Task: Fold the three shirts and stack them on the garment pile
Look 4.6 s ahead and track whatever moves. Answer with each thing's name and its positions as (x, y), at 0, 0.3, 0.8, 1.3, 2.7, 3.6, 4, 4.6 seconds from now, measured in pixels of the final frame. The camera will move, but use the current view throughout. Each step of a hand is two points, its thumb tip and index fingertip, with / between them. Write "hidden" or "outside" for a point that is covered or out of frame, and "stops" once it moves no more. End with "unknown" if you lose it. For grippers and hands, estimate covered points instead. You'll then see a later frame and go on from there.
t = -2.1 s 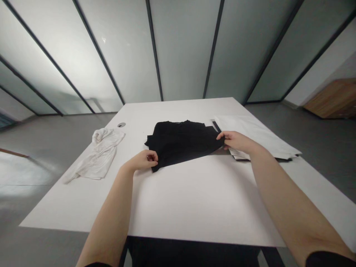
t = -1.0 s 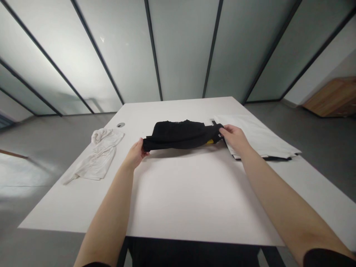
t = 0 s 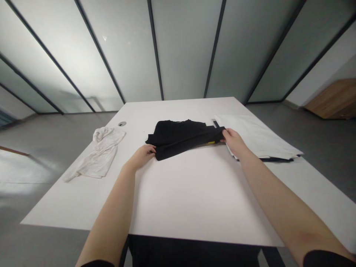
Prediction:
black T-shirt with white LIFE print: (180, 138) (182, 134) (185, 161) (185, 185) (188, 194) stops
left hand: (154, 154)/(155, 154) (145, 139)/(146, 141) (119, 143)/(134, 152) (153, 151)/(150, 149) unknown
right hand: (220, 130)/(220, 133) (221, 128)/(222, 131) (237, 123)/(230, 138) (198, 148)/(196, 145) (185, 157)/(185, 146) (196, 148)/(196, 143) (192, 150)/(195, 140) (192, 149)/(195, 139)

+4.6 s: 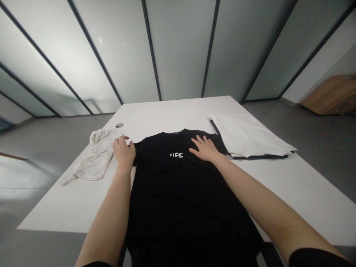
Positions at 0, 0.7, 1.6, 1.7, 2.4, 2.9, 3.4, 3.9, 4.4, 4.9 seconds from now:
black T-shirt with white LIFE print: (186, 193) (182, 187) (182, 193) (182, 194) (182, 194) (180, 194) (182, 192) (179, 187) stops
left hand: (131, 143)/(130, 139) (165, 138)/(162, 134) (168, 158)/(162, 148) (168, 161)/(161, 151) (170, 143)/(164, 138) (148, 140)/(147, 137) (146, 138)/(145, 138) (142, 133)/(140, 132) (137, 154)/(131, 161) (142, 157)/(137, 151)
right hand: (189, 149)/(191, 139) (185, 134)/(189, 129) (186, 157)/(191, 146) (187, 160)/(191, 148) (178, 142)/(182, 136) (198, 134)/(199, 131) (197, 131)/(198, 130) (195, 125)/(196, 125) (203, 149)/(201, 149) (212, 149)/(208, 145)

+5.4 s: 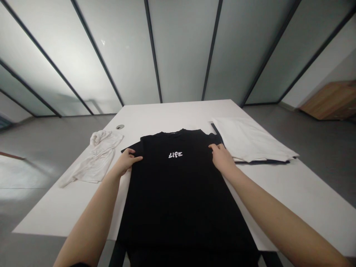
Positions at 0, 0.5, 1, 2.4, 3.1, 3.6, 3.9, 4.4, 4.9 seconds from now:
left hand: (144, 158)/(135, 153) (139, 152)/(131, 150) (143, 152)/(137, 148) (148, 154)/(146, 149) (148, 154)/(146, 149) (147, 154)/(146, 149) (147, 155)/(146, 149) (147, 154)/(146, 149) (169, 143)/(165, 141)
right hand: (215, 152)/(209, 147) (212, 150)/(206, 146) (200, 154)/(204, 145) (211, 142)/(213, 136) (211, 144)/(210, 135) (202, 142)/(199, 139) (196, 143)/(194, 137) (202, 146)/(202, 142) (201, 146)/(201, 144)

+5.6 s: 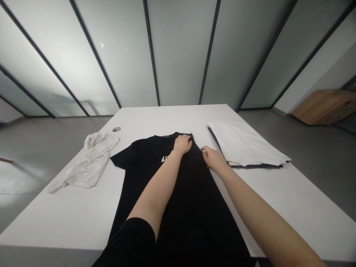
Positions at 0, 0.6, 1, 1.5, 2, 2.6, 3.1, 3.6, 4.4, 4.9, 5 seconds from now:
left hand: (191, 140)/(191, 137) (194, 143)/(196, 137) (193, 140)/(194, 135) (193, 139)/(193, 134) (192, 139)/(194, 138) (186, 141)/(181, 140) (185, 143)/(180, 142) (182, 144)/(180, 142) (189, 153)/(189, 144) (187, 151)/(185, 141) (185, 149)/(182, 141)
right hand: (205, 153)/(201, 152) (192, 158)/(193, 146) (195, 157)/(196, 159) (193, 159)/(198, 160) (194, 160)/(195, 158) (200, 152)/(195, 151) (198, 154)/(199, 148) (204, 156)/(199, 150) (195, 154)/(194, 144) (190, 139)/(188, 131) (188, 140)/(187, 132)

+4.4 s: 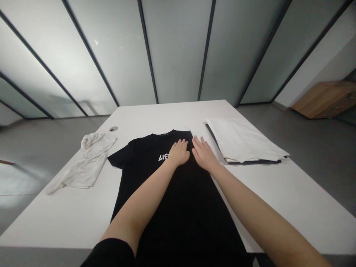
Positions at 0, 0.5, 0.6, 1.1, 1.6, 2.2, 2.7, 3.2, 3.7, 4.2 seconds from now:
black T-shirt with white LIFE print: (175, 193) (174, 193) (175, 192) (174, 192) (174, 192) (182, 194) (182, 193) (182, 190) stops
left hand: (186, 151)/(187, 142) (184, 148)/(182, 139) (182, 147)/(179, 139) (178, 146)/(176, 139) (180, 148)/(178, 139) (176, 142)/(168, 136) (163, 141)/(157, 136) (160, 138)/(154, 134) (157, 139)/(150, 134) (158, 140)/(154, 135)
right hand: (192, 151)/(191, 142) (187, 137)/(185, 129) (185, 137)/(184, 129) (182, 136)/(183, 129) (184, 138)/(183, 133) (186, 142)/(188, 135) (184, 140)/(186, 133) (185, 136)/(188, 130) (191, 133)/(188, 129) (187, 138)/(192, 132)

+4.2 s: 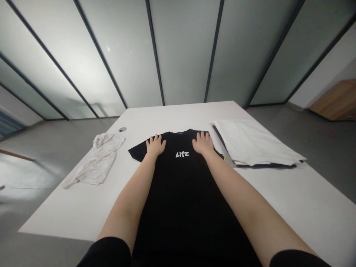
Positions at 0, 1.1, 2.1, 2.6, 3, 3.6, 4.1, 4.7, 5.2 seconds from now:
left hand: (164, 141)/(160, 136) (135, 141)/(133, 142) (152, 146)/(154, 144) (155, 144)/(155, 137) (155, 142)/(153, 139) (160, 143)/(160, 142) (152, 137)/(154, 139) (131, 132)/(133, 130) (162, 142)/(160, 137)
right hand: (193, 139)/(198, 133) (194, 140)/(195, 136) (185, 138)/(183, 134) (161, 165)/(158, 167) (161, 158)/(160, 158) (165, 157)/(163, 156) (166, 157)/(163, 156) (166, 156)/(163, 155) (169, 154)/(165, 146)

